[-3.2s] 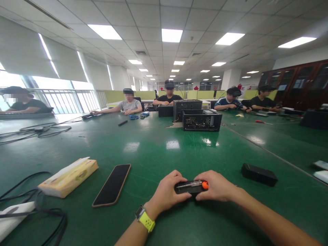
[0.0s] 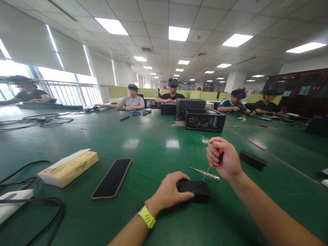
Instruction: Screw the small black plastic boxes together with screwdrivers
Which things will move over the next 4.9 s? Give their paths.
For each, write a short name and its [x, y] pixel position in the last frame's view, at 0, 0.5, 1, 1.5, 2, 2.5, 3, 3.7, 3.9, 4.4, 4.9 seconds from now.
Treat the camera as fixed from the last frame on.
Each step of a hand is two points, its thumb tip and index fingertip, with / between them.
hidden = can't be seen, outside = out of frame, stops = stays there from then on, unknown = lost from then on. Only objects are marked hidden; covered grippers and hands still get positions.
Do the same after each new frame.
small black plastic box: [194, 191] [196, 195] [196, 197] [198, 199] [200, 203] stops
orange and black screwdriver: [212, 165] [215, 169] [214, 170] [213, 170] [212, 169] [216, 171] [216, 171] [215, 171] [217, 171] [210, 176] [210, 178]
left hand: [193, 196]/[190, 183] [194, 202]/[192, 187] [195, 205]/[192, 189] [198, 210]/[193, 192] [198, 215]/[194, 196] [200, 217]/[194, 195] [201, 216]/[195, 196] [200, 215]/[195, 196] [200, 214]/[195, 196] [201, 216]/[195, 197] [202, 216]/[195, 196]
right hand: [215, 142]/[213, 142] [217, 149]/[215, 148] [214, 150]/[211, 151] [212, 151]/[215, 147] [217, 155]/[211, 148] [221, 158]/[218, 152] [216, 160]/[217, 153] [217, 159]/[217, 152] [223, 157]/[221, 149] [219, 160]/[217, 152] [215, 164]/[214, 153]

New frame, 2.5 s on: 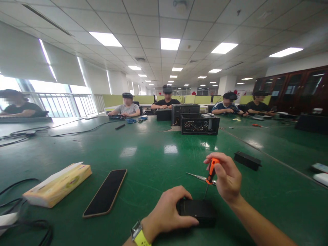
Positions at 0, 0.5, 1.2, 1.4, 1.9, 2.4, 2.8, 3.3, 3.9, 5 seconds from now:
orange and black screwdriver: [211, 176] [211, 176] [210, 177] [212, 176] [205, 182] [205, 184] [205, 182] [205, 182] [203, 182] [212, 176]
right hand: [214, 163]/[211, 157] [210, 165]/[211, 158] [211, 164]/[210, 157] [216, 161]/[214, 153] [212, 164]/[210, 157] [209, 169]/[207, 158] [211, 166]/[207, 154] [213, 165]/[207, 154] [207, 167]/[204, 155] [217, 160]/[213, 153]

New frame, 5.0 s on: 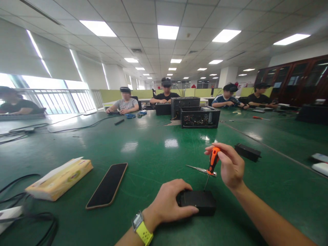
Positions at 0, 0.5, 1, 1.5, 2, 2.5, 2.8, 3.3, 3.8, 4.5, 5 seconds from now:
small black plastic box: [198, 202] [197, 203] [198, 202] [197, 203] [197, 203] [197, 203] [194, 199] stops
orange and black screwdriver: [211, 167] [209, 168] [209, 168] [203, 175] [204, 176] [223, 163] [218, 165] [229, 176] stops
clear tester screwdriver: [202, 170] [202, 170] [202, 170] [202, 170] [202, 170] [202, 170] [202, 170] [202, 168] [220, 168] stops
left hand: [198, 212]/[193, 193] [197, 210]/[192, 194] [197, 212]/[193, 195] [197, 212]/[192, 195] [197, 211]/[192, 195] [196, 212]/[192, 195] [192, 206]/[189, 191] stops
right hand: [217, 152]/[213, 145] [211, 155]/[210, 146] [212, 153]/[211, 145] [205, 159]/[205, 150] [209, 159]/[204, 151] [226, 146]/[223, 145] [210, 166]/[210, 166] [207, 171]/[210, 171] [219, 155]/[217, 154] [219, 159]/[218, 157] [219, 159]/[217, 158]

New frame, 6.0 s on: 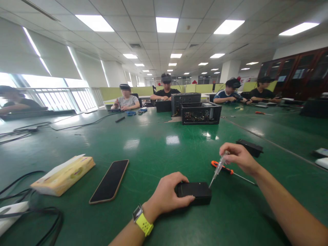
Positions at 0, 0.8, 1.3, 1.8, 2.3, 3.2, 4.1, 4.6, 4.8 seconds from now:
small black plastic box: [250, 148] [250, 148] [250, 148] [250, 148] [250, 148] [250, 148] [250, 148] [228, 145] [219, 144]
small black plastic box: [194, 193] [191, 196] [193, 196] [194, 195] [194, 194] [194, 194] [270, 170] stops
clear tester screwdriver: [219, 168] [223, 184] [228, 189] [224, 192] [220, 192] hidden hidden hidden hidden
left hand: [192, 199]/[189, 186] [194, 200]/[188, 188] [194, 200]/[188, 187] [194, 200]/[189, 187] [194, 200]/[190, 186] [194, 202]/[190, 186] [196, 202]/[190, 184] [196, 203]/[190, 186] [195, 196]/[189, 178]
right hand: [222, 158]/[221, 157] [236, 175]/[235, 179] [244, 187]/[237, 185] [234, 192]/[227, 193] [226, 194]/[223, 195] [205, 209]/[198, 187] [274, 161]/[279, 158] unknown

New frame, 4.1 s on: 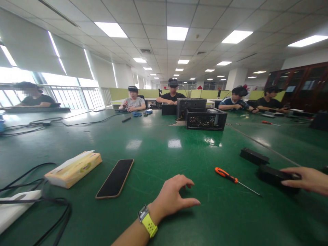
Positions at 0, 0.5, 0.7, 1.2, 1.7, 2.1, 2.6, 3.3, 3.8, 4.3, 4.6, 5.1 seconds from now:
small black plastic box: [255, 157] [236, 152] [228, 150] [193, 187] [196, 189] stops
orange and black screwdriver: [234, 180] [234, 180] [234, 180] [234, 180] [234, 180] [234, 180] [234, 180] [213, 156] stops
clear tester screwdriver: hidden hidden hidden hidden [232, 158] [216, 160] [221, 166] stops
left hand: [200, 207]/[194, 188] [200, 208]/[194, 190] [199, 201]/[193, 182] [194, 198]/[191, 183] [195, 196]/[192, 184] stops

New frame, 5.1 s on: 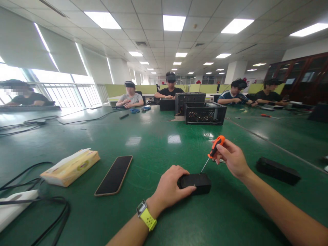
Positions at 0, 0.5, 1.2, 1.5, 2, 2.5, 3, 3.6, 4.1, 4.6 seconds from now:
orange and black screwdriver: [212, 152] [202, 152] [206, 151] [207, 153] [206, 151] [207, 151] [206, 154] [203, 158] stops
right hand: [216, 145]/[212, 143] [206, 146]/[200, 137] [208, 141]/[204, 138] [207, 142]/[205, 139] [209, 138]/[203, 134] [209, 137]/[203, 134] [208, 138]/[204, 134] [204, 144]/[200, 140] stops

